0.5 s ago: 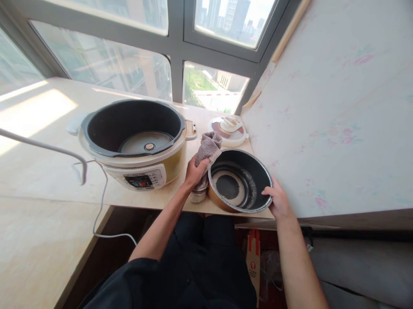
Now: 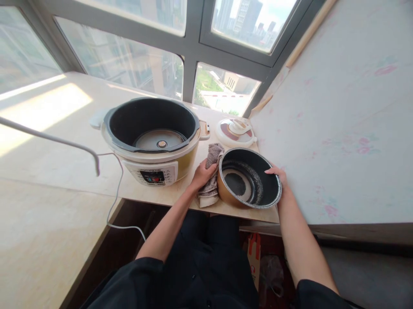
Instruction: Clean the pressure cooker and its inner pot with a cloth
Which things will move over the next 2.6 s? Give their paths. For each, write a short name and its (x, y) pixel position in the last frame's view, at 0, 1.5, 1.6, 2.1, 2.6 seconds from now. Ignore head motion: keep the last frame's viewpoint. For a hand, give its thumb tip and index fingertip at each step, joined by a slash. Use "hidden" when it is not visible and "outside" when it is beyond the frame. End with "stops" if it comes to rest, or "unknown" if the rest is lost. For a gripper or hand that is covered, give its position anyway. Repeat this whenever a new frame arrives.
gray-purple cleaning cloth: (210, 177) (256, 214) (276, 215) (318, 213) (288, 192)
black and copper inner pot: (249, 179) (270, 178) (270, 178) (270, 178) (246, 179)
left hand: (216, 164)/(216, 161) (240, 210)/(235, 194) (258, 212)/(252, 193) (272, 212)/(275, 194) (225, 182)/(219, 160)
right hand: (266, 171)/(258, 160) (270, 221)/(274, 199) (257, 232)/(266, 203) (290, 210)/(297, 205) (274, 184)/(272, 181)

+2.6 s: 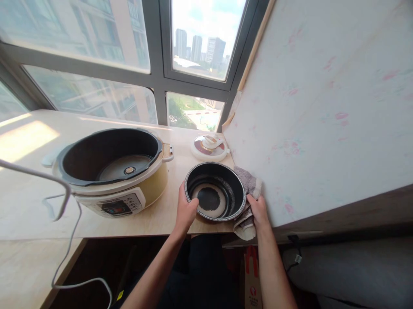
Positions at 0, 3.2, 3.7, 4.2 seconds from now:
gray-purple cleaning cloth: (249, 199) (202, 183) stops
black and copper inner pot: (215, 192) (99, 120) (74, 125) (97, 139)
left hand: (196, 199)/(189, 178) outside outside (39, 119)/(43, 115)

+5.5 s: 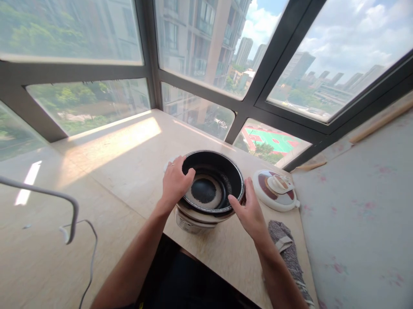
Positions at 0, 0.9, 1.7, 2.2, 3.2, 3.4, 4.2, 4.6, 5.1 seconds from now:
black and copper inner pot: (210, 182) (209, 182) (244, 199) (242, 199) (242, 199) (242, 199) hidden hidden hidden
white and gold pressure cooker body: (203, 209) (203, 203) (233, 217) (231, 214) (233, 214) (233, 215) (228, 227) stops
white and maroon cooker lid: (276, 189) (276, 189) (276, 189) (274, 186) (292, 178) (300, 173) (250, 193) (245, 194) (242, 195)
left hand: (190, 168)/(188, 157) (174, 165)/(171, 159) (210, 175)/(203, 169) (209, 174)/(208, 164) (208, 175)/(206, 165) stops
right hand: (230, 194)/(244, 177) (245, 190)/(244, 185) (285, 212)/(280, 203) (282, 180)/(286, 176) (305, 163)/(306, 163) (317, 154)/(316, 154) (255, 168)/(260, 168) (246, 174)/(252, 170) (242, 175)/(250, 170)

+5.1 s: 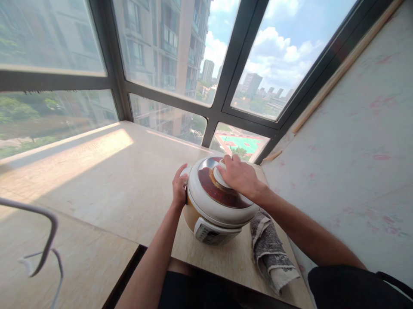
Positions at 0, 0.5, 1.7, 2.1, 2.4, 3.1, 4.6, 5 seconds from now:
white and gold pressure cooker body: (213, 221) (212, 222) (213, 223) (213, 224) (213, 224) (215, 222) (241, 229) (261, 243)
white and maroon cooker lid: (223, 187) (223, 186) (224, 186) (225, 186) (226, 187) (227, 187) (257, 191) (280, 204)
left hand: (185, 174)/(187, 166) (186, 174)/(186, 166) (185, 176)/(186, 166) (185, 176)/(186, 166) (186, 176)/(187, 166) (186, 176)/(187, 166) (216, 183)/(221, 183) (241, 191)/(244, 190)
right hand: (218, 167)/(225, 162) (219, 166)/(225, 161) (219, 171)/(221, 167) (219, 173)/(219, 166) (219, 173)/(218, 167) (221, 175)/(215, 164) unknown

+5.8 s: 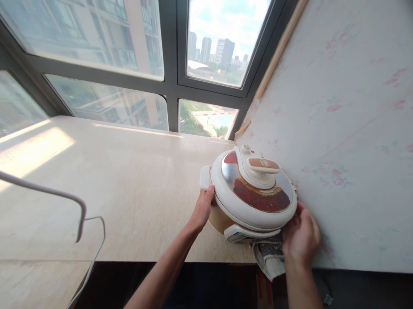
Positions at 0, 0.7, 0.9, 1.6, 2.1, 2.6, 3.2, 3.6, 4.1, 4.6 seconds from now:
left hand: (209, 184)/(216, 178) (167, 211)/(172, 209) (167, 212)/(172, 210) (190, 243)/(183, 220) (215, 281)/(195, 223) (205, 264)/(196, 225) (192, 246)/(194, 229) (191, 247)/(193, 229) (194, 255)/(193, 229) (194, 253)/(193, 228)
right hand: (304, 209)/(297, 204) (188, 214)/(187, 214) (190, 212)/(189, 212) (190, 213)/(185, 211) (188, 215)/(188, 209) (189, 216)/(187, 212) (188, 216)/(183, 213) stops

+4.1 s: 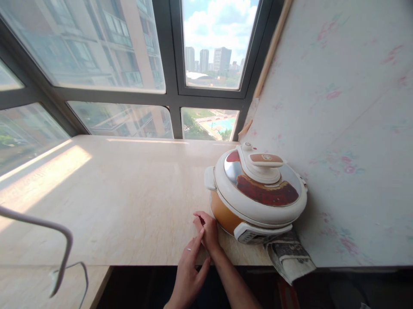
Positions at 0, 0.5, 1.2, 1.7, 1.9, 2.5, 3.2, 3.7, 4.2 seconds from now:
left hand: (205, 258)/(203, 232) (205, 256)/(203, 230) (204, 253)/(202, 231) (202, 251)/(201, 232) (202, 250)/(201, 232) (200, 255)/(202, 231) (197, 257)/(205, 241) (194, 239)/(197, 227) (216, 183)/(212, 173)
right hand: (197, 218)/(191, 216) (197, 217)/(192, 215) (196, 219)/(190, 218) (195, 222)/(189, 221) (195, 221)/(189, 220) (194, 219)/(191, 219) (195, 231)/(191, 229) (311, 239)/(295, 238) unknown

